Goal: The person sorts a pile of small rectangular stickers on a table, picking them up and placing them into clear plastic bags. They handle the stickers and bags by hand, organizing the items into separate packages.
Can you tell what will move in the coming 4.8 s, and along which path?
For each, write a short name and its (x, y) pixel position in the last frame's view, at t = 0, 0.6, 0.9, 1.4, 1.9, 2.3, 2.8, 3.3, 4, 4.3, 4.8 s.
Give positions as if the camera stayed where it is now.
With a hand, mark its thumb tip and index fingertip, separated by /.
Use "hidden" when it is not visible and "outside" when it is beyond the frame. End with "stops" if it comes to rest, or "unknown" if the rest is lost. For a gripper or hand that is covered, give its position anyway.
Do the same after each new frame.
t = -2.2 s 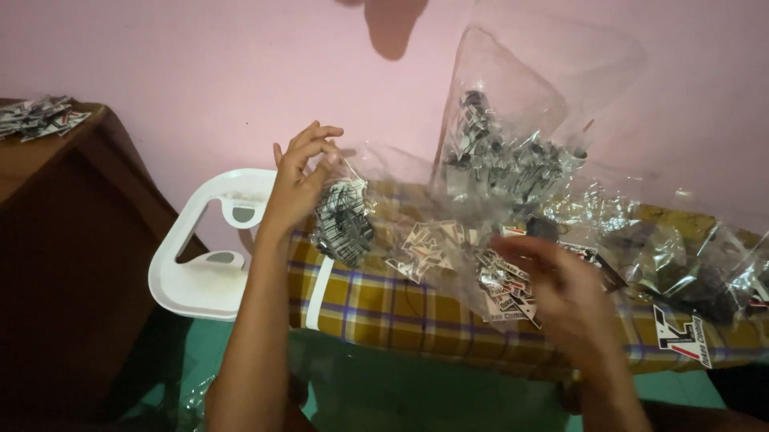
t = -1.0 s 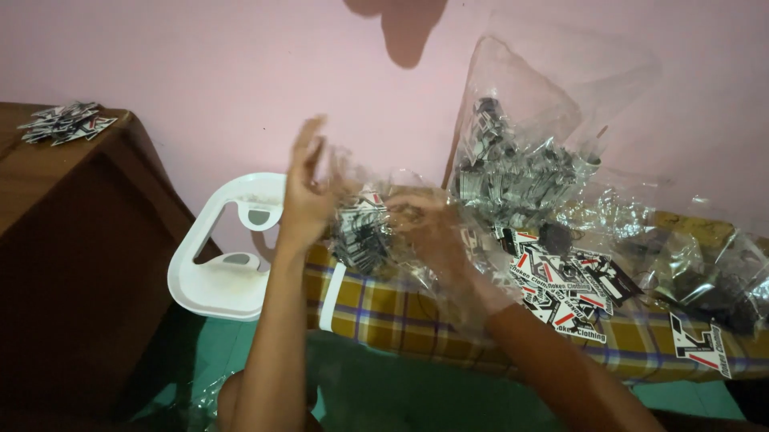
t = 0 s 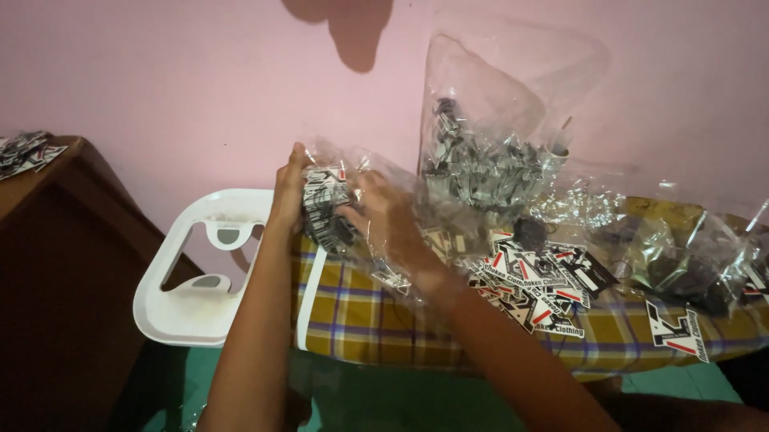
clear plastic bag with stacked stickers: (358, 216) (365, 197) (369, 198) (377, 202) (377, 202) (377, 202) (374, 212) (382, 215) stops
small bunch of loose stickers: (427, 254) (427, 254) (427, 254) (427, 254) (427, 254) (427, 254) (420, 252) (460, 283) (481, 286) hidden hidden
K logo sticker: hidden hidden hidden hidden hidden hidden hidden hidden hidden (520, 238) (538, 235)
left hand: (303, 144)/(333, 164) (325, 131)/(355, 146) (321, 134)/(344, 148) (279, 139)/(305, 144) (514, 309)/(515, 300) (513, 316)/(469, 261) (478, 314)/(432, 270) (507, 339)/(499, 335) (486, 293)/(482, 260) (482, 301)/(494, 292) (496, 295)/(499, 280)
right hand: (348, 224)/(354, 208) (367, 247)/(368, 242) (368, 240)/(364, 231) (532, 270)/(508, 255) (495, 310)/(482, 281) (466, 308)/(450, 274) (431, 301)/(417, 284) (458, 326)/(437, 308) (475, 284)/(475, 261) (523, 252)/(517, 245) (539, 250)/(532, 253)

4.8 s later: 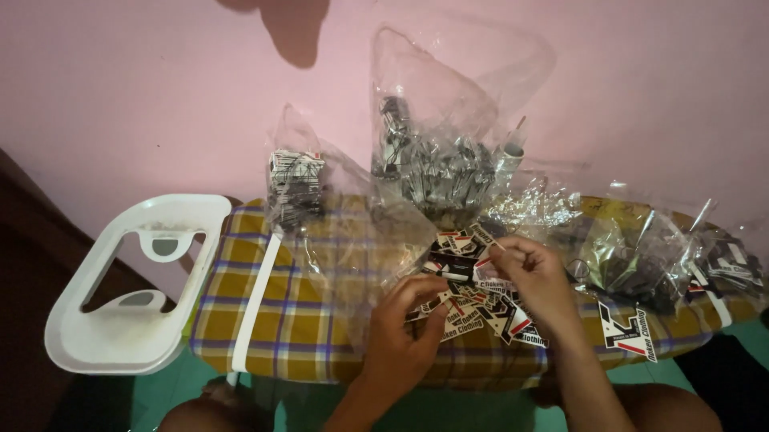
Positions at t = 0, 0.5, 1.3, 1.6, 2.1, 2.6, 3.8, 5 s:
K logo sticker: (487, 240) (514, 236) (516, 244) stops
small stack of K logo stickers: hidden hidden hidden hidden hidden hidden (446, 323) (416, 300)
left hand: (443, 305)/(448, 289) (448, 312)/(448, 288) (445, 328)/(432, 274) (441, 316)/(428, 267) (425, 302)/(419, 261) (432, 306)/(428, 266) (470, 351)/(469, 344) (416, 297)/(440, 291)
right hand: (492, 253)/(487, 257) (510, 252)/(520, 242) (490, 264)/(481, 249) (492, 294)/(461, 263) (480, 276)/(474, 259) (508, 265)/(504, 241) (491, 340)/(465, 317) (466, 301)/(459, 275)

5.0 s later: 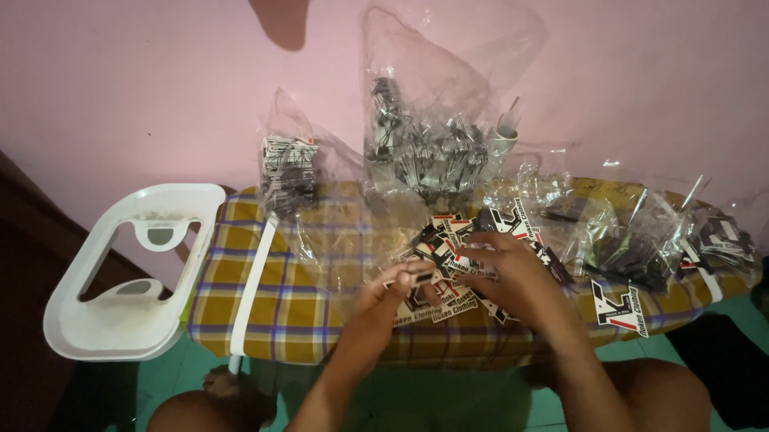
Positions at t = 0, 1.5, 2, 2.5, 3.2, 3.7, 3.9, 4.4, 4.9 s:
small stack of K logo stickers: (411, 276) (365, 264) (375, 263) (363, 266) (369, 268) (367, 267) (366, 268) (363, 264) (392, 273)
left hand: (411, 272)/(435, 267) (348, 262)/(357, 237) (358, 269)/(355, 256) (352, 267)/(349, 247) (351, 275)/(348, 253) (350, 267)/(355, 243) (344, 268)/(352, 247) (349, 272)/(355, 245) (391, 272)/(403, 259)
right hand: (462, 278)/(455, 253) (422, 291)/(408, 281) (428, 289)/(420, 268) (426, 303)/(388, 283) (415, 295)/(404, 281) (411, 300)/(404, 285) (411, 305)/(404, 289) (451, 264)/(439, 255) (452, 275)/(451, 263)

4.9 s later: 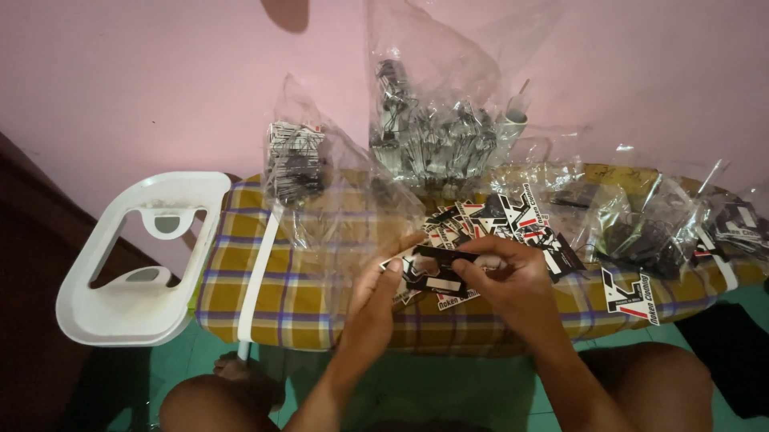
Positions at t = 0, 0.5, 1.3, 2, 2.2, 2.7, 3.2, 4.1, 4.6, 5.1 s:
small stack of K logo stickers: (396, 263) (409, 262) (412, 268) (416, 275) (402, 276) (398, 281) (386, 276) (386, 261) (386, 262) (380, 258)
sticker with black rectangular tag: (440, 271) (452, 270) (460, 289) (459, 298) (449, 305) (439, 282) (432, 268) hidden hidden hidden
left hand: (395, 261)/(407, 248) (414, 272)/(428, 242) (427, 277)/(406, 253) (443, 296)/(425, 232) (421, 281)/(430, 241) (441, 297)/(425, 260) (424, 279)/(419, 270) (374, 254)/(412, 263) (398, 265)/(408, 267) (381, 255)/(388, 253)
right hand: (457, 264)/(457, 252) (470, 266)/(470, 239) (444, 261)/(441, 277) (454, 251)/(450, 267) (435, 271)/(430, 274) (456, 262)/(458, 262) (468, 261)/(461, 255) (468, 269)/(470, 257) (418, 301)/(424, 291) (424, 287)/(418, 282)

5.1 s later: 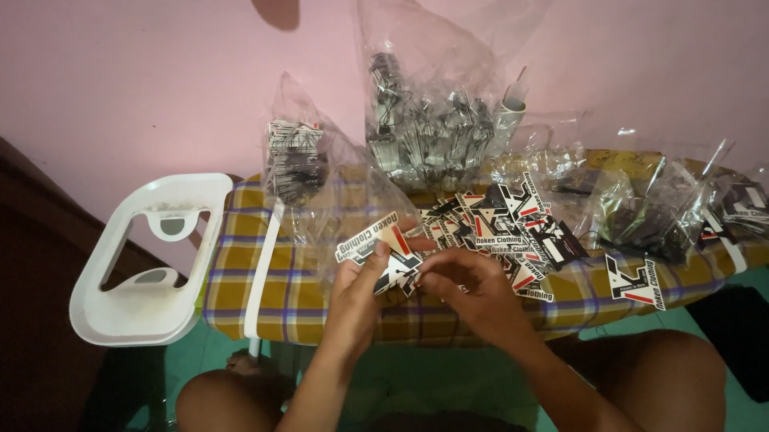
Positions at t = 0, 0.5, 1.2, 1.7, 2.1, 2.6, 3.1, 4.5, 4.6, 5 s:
small stack of K logo stickers: (381, 251) (381, 252) (387, 252) (381, 252) (372, 249) (383, 253) (364, 251) (406, 268) (413, 271) (392, 255)
K logo sticker: hidden hidden hidden hidden hidden hidden hidden (441, 282) (433, 279) (403, 266)
left hand: (382, 248)/(390, 246) (394, 239)/(394, 260) (391, 247)/(401, 263) (384, 245)/(390, 258) (377, 245)/(396, 257) (408, 251)/(410, 293) (379, 247)/(402, 244) (433, 295)/(438, 284) (455, 286)/(453, 269) (414, 262)/(420, 256)
right hand: (426, 278)/(420, 274) (409, 294)/(407, 294) (394, 310)/(406, 294) (402, 301)/(406, 299) (387, 336)/(405, 308) (427, 270)/(425, 242) (429, 278)/(438, 269) (466, 271)/(463, 259) (458, 267)/(456, 263) (448, 255)/(452, 241)

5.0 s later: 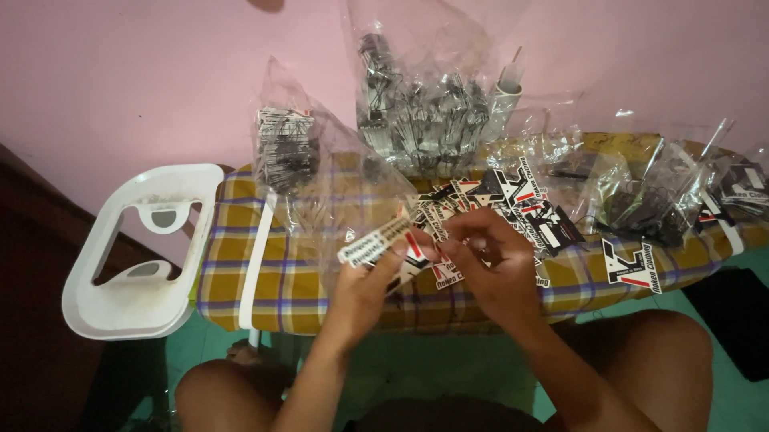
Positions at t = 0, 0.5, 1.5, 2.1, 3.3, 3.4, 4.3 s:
small stack of K logo stickers: (382, 246) (364, 242) (348, 248) (356, 264) (339, 260) (338, 260) (332, 261)
K logo sticker: (394, 257) (378, 250) hidden hidden hidden hidden hidden
K logo sticker: hidden hidden hidden hidden (411, 285) (411, 285) (407, 270)
left hand: (404, 252)/(412, 246) (396, 236)/(397, 229) (376, 234)/(389, 236) (414, 267)/(395, 259) (391, 244)/(391, 232) (391, 245)/(390, 233) (377, 244)/(377, 228)
right hand: (439, 244)/(442, 230) (416, 269)/(414, 266) (427, 270)/(421, 259) (444, 262)/(450, 257) (416, 281)/(425, 269) (416, 280)/(422, 264) (418, 272)/(418, 259)

